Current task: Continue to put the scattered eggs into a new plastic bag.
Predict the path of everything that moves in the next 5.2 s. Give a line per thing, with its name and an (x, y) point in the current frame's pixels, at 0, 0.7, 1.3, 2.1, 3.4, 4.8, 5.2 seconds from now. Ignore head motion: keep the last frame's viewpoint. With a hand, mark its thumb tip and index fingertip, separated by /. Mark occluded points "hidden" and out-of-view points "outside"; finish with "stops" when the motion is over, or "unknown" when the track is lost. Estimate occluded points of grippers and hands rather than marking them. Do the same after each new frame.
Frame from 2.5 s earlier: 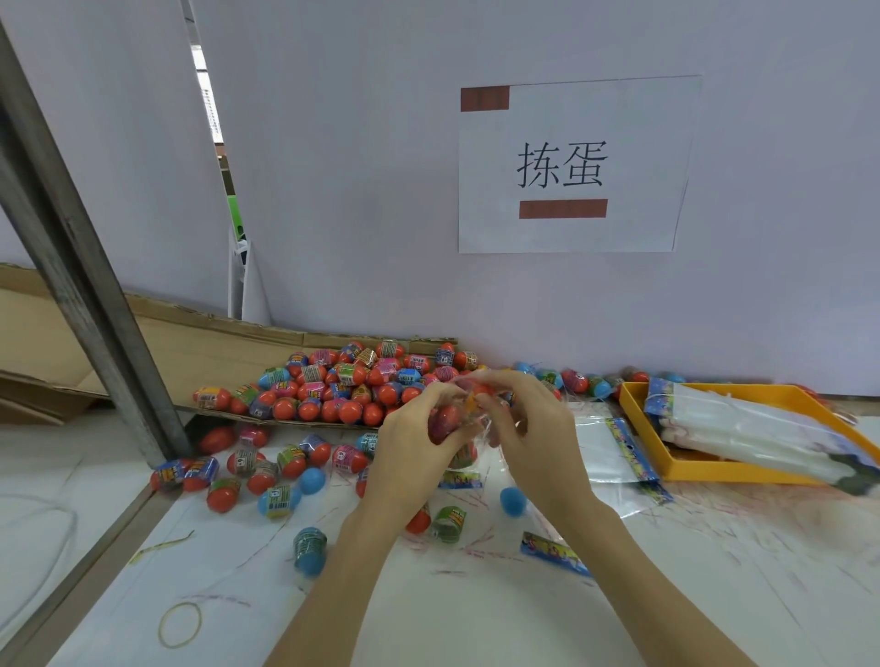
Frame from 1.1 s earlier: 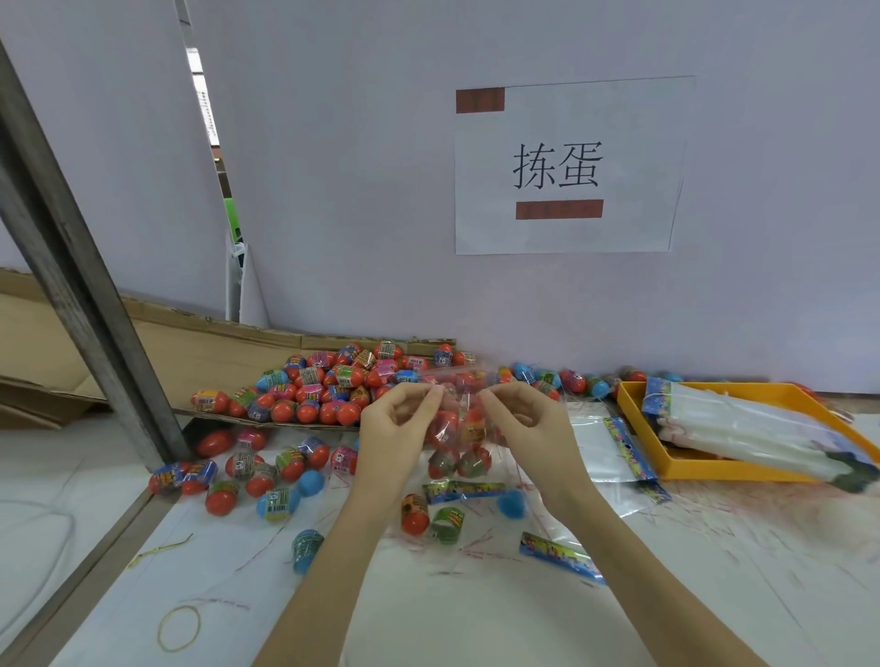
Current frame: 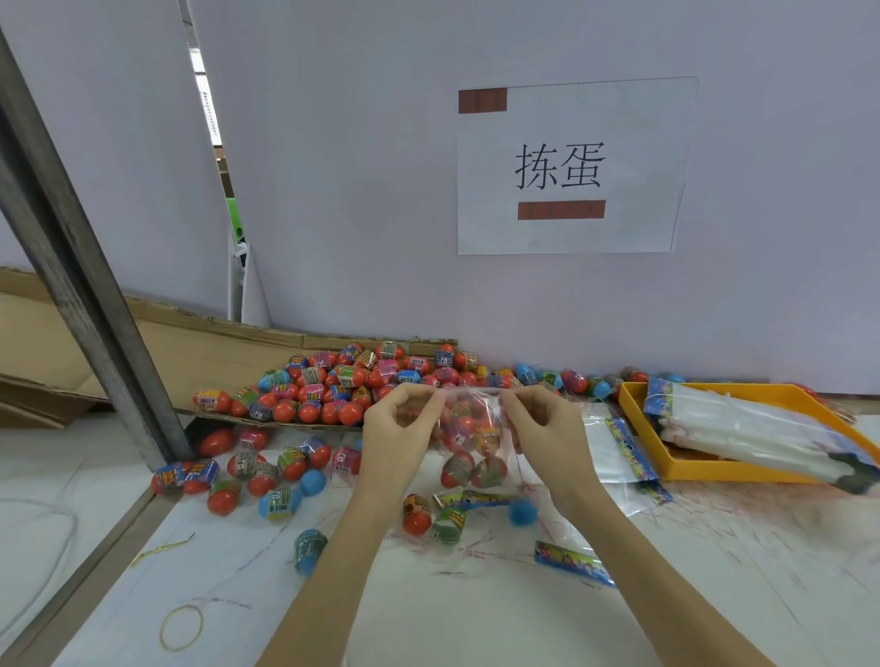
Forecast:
clear plastic bag filled with toy eggs: (473, 448) (468, 465) (473, 476) (474, 482) (437, 441) (449, 435) (448, 434)
left hand: (440, 395)/(443, 393) (458, 407)/(466, 391) (469, 414)/(475, 402) (471, 413)/(480, 406) (396, 381)/(404, 374) (409, 380)/(418, 367) (409, 380)/(415, 365)
right hand: (506, 393)/(496, 399) (474, 405)/(471, 392) (487, 404)/(484, 400) (479, 414)/(480, 406) (530, 411)/(530, 409) (516, 394)/(500, 423) (483, 402)/(479, 389)

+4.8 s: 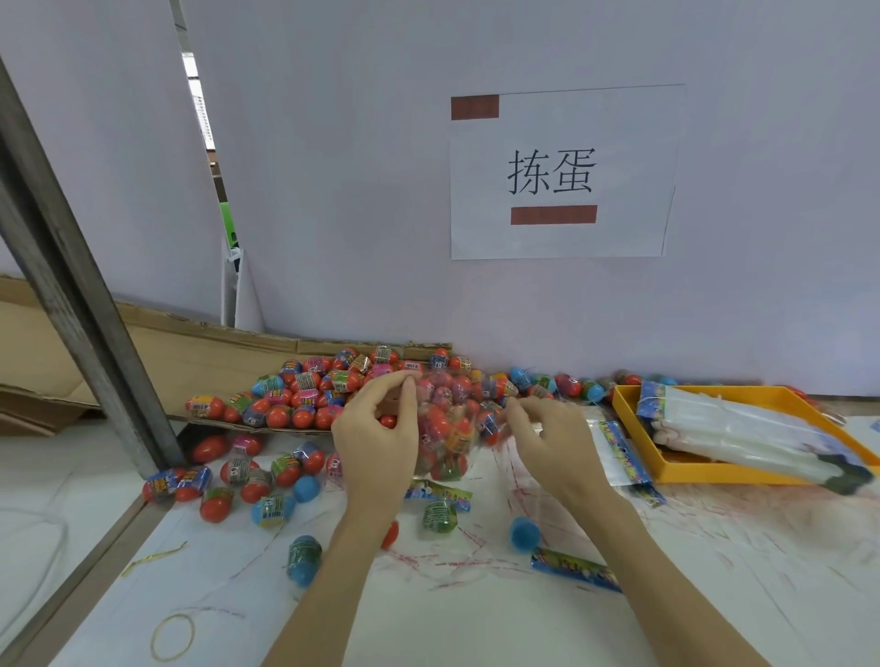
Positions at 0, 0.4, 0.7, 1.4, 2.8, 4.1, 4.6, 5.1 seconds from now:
clear plastic bag filled with toy eggs: (443, 440) (442, 439) (460, 442) (462, 448) (463, 449) (452, 434) (454, 443) (461, 438)
left hand: (403, 385)/(411, 371) (403, 385)/(409, 370) (426, 391)/(432, 384) (424, 411)/(427, 395) (433, 418)/(431, 398) (428, 391)/(430, 398) (433, 393)/(433, 398) (424, 389)/(422, 386)
right hand: (510, 398)/(494, 427) (477, 406)/(472, 393) (492, 404)/(486, 403) (504, 403)/(497, 391) (496, 413)/(497, 398) (493, 396)/(478, 402) (482, 406)/(474, 411) (497, 393)/(482, 403)

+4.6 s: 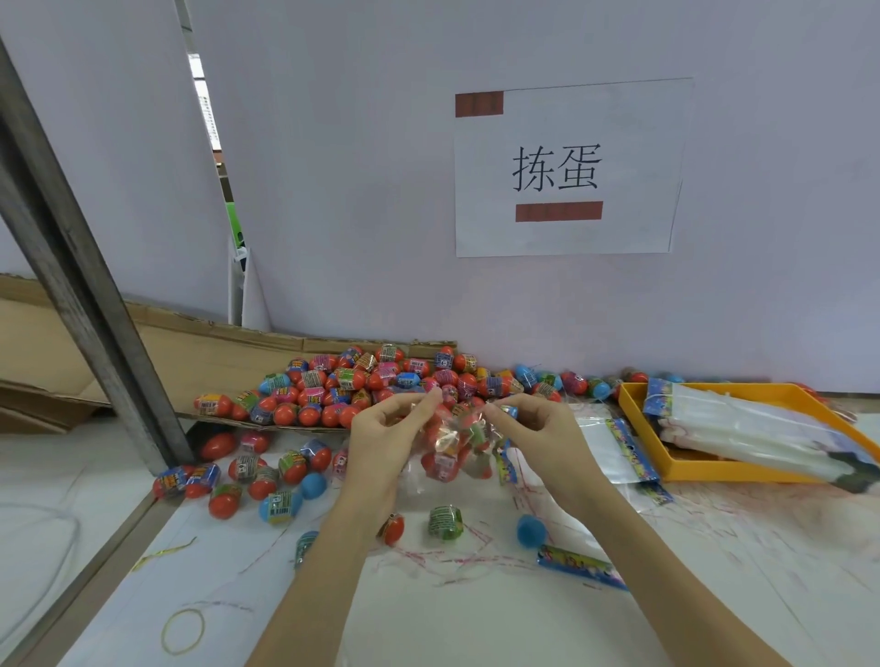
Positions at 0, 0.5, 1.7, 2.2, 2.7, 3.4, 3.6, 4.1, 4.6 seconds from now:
clear plastic bag filled with toy eggs: (459, 440) (467, 436) (478, 428) (472, 407) (466, 420) (466, 421) (463, 420) (460, 423) (475, 423)
left hand: (438, 390)/(439, 396) (429, 387)/(428, 384) (461, 385)/(467, 402) (439, 386)/(444, 402) (434, 385)/(441, 391) (429, 385)/(436, 391) (422, 381)/(430, 389) (437, 391)/(438, 399) (449, 398)/(459, 413)
right hand: (487, 404)/(480, 409) (502, 390)/(487, 400) (501, 389)/(491, 400) (490, 389)/(485, 388) (498, 389)/(482, 394) (502, 380)/(481, 410) (490, 393)/(476, 399) (491, 388)/(474, 393) (515, 375)/(485, 399)

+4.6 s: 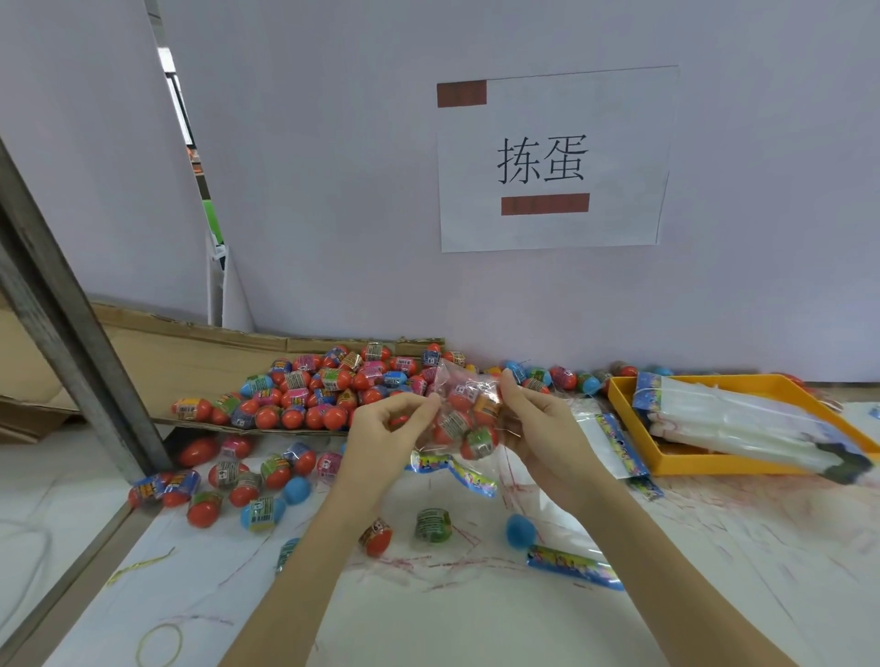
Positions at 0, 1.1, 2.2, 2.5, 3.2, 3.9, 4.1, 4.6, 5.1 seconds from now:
clear plastic bag filled with toy eggs: (462, 422) (451, 417) (453, 413) (444, 414) (456, 425) (448, 430) (444, 426) (455, 407) (453, 382)
left hand: (435, 397)/(446, 413) (397, 376)/(404, 385) (421, 388)/(420, 414) (404, 381)/(410, 402) (414, 396)/(420, 395) (413, 386)/(421, 394) (404, 380)/(410, 388) (408, 384)/(417, 392) (401, 385)/(406, 384)
right hand: (503, 373)/(472, 398) (474, 413)/(460, 399) (492, 381)/(475, 378) (466, 412)/(461, 404) (484, 384)/(469, 388) (482, 386)/(470, 428) (467, 393)/(451, 419) (489, 377)/(467, 401) (452, 419)/(469, 380)

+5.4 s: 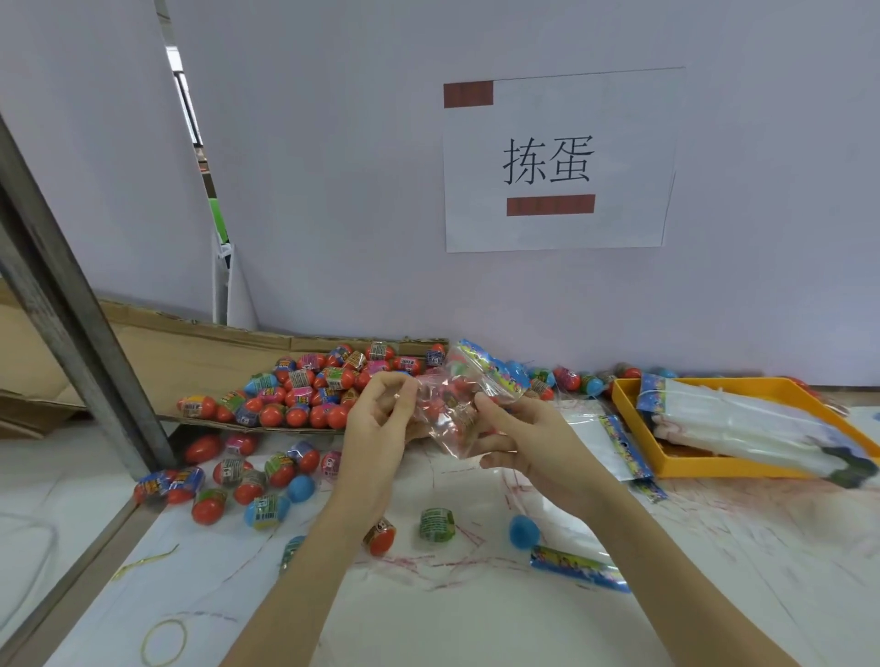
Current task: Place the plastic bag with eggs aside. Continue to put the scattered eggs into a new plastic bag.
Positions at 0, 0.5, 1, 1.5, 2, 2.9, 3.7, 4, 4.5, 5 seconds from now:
clear plastic bag with blue header: (557, 512) (557, 512) (548, 489) (465, 425) (454, 434) (477, 413) (463, 414) (454, 416) (452, 405) (461, 403)
left hand: (410, 382)/(419, 383) (421, 393)/(438, 412) (425, 397)/(441, 414) (453, 398)/(461, 386) (434, 393)/(441, 406) (435, 400)/(437, 374) (437, 406)/(438, 403) (438, 405)/(432, 390) (435, 404)/(433, 386) (453, 417)/(425, 354)
right hand: (475, 398)/(465, 409) (496, 447)/(516, 434) (512, 393)/(514, 392) (490, 383)/(468, 377) (517, 361)/(480, 373) (547, 377)/(527, 355) (491, 386)/(491, 381) (474, 400)/(467, 394) (475, 397)/(456, 388) (489, 390)/(462, 390)

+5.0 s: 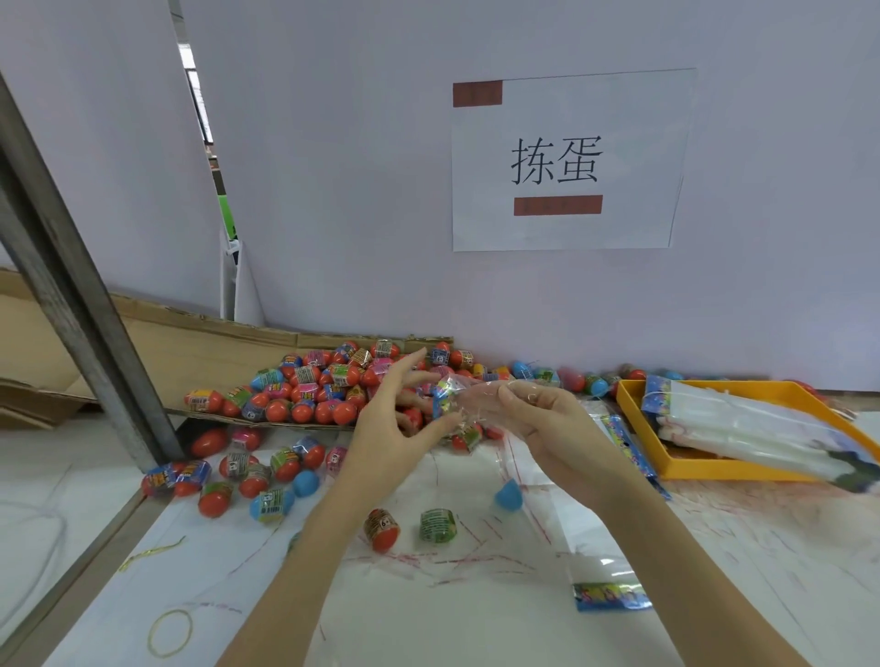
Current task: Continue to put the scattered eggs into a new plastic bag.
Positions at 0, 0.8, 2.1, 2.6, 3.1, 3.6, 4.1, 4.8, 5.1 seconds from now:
clear plastic bag with blue header: (467, 400) (374, 388) (435, 408) (434, 422) (424, 422) (402, 412) (447, 398) (440, 410) (434, 413)
red toy egg with brownish wrapper: (381, 529) (379, 532) (461, 408) (430, 416) (409, 427) (391, 437) (423, 419) (415, 423) (413, 425)
red toy egg with green wrapper: (466, 437) (466, 437) (466, 437) (466, 437) (466, 437) (468, 434) (495, 358) (464, 385) (446, 403)
left hand: (458, 415)/(431, 352) (380, 380)/(370, 371) (448, 419)/(443, 378) (452, 422)/(450, 386) (449, 410)/(434, 385) (402, 384)/(405, 374) (457, 424)/(449, 374) (461, 415)/(450, 376) (462, 420)/(450, 385)
right hand: (495, 389)/(468, 388) (377, 514)/(367, 492) (470, 399)/(474, 372) (449, 417)/(437, 405) (461, 401)/(443, 392) (463, 440)/(456, 426) (500, 371)/(509, 348) (471, 394)/(471, 371) (466, 401)/(459, 388)

